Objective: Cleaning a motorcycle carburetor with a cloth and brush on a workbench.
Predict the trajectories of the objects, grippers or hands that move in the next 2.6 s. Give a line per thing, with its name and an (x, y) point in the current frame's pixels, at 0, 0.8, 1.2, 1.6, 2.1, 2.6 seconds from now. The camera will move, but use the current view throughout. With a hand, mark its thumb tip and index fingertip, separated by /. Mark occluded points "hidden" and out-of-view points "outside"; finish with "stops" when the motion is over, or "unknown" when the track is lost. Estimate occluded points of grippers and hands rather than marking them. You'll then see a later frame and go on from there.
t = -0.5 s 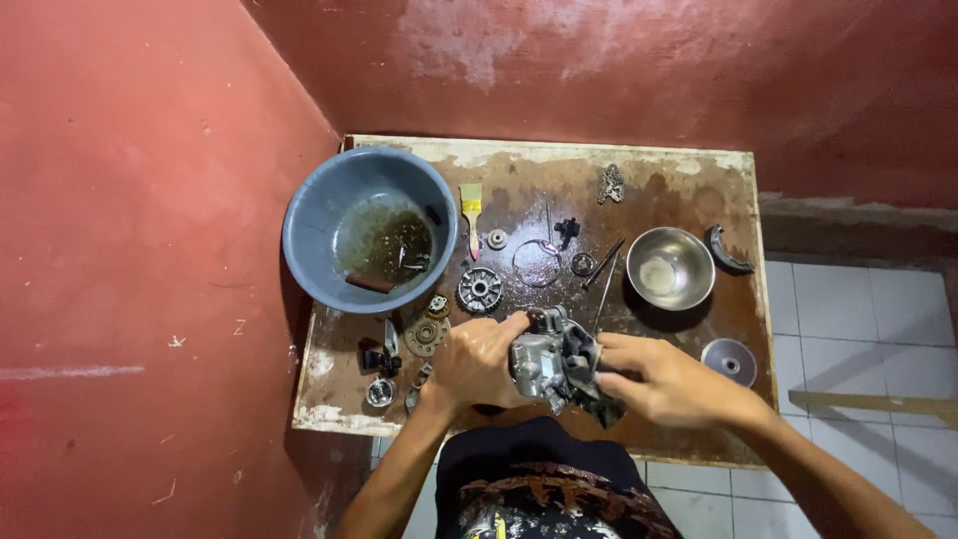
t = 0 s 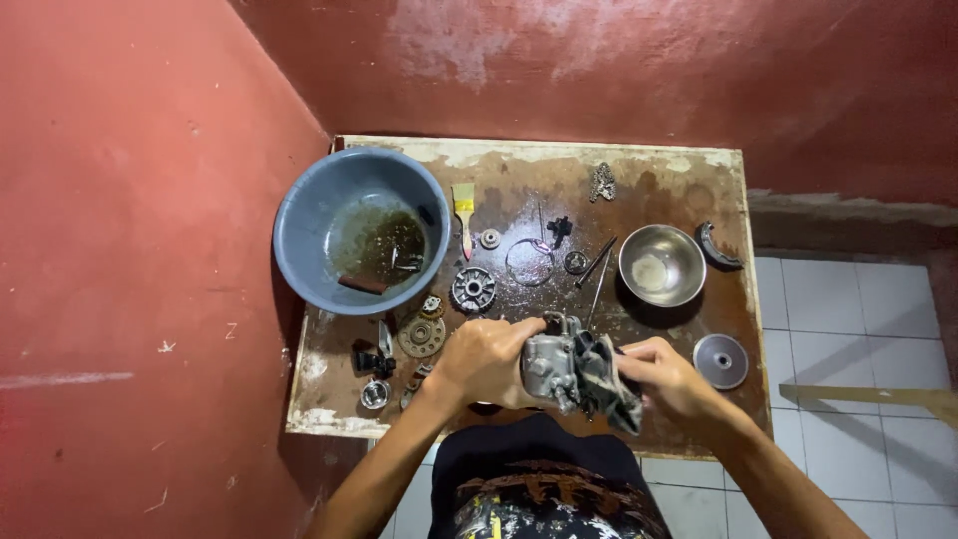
dark gray cloth: (606, 383) (615, 361) (609, 389) (604, 356) (596, 385) (612, 368)
left hand: (553, 381)/(535, 329) (545, 383)/(515, 326) (554, 394)/(531, 324) (544, 383)/(522, 327) (552, 390)/(526, 323) (560, 391)/(531, 321)
right hand: (612, 367)/(600, 387) (633, 370)/(608, 343) (602, 382)/(588, 389) (631, 374)/(623, 342) (600, 390)/(581, 361) (624, 380)/(611, 364)

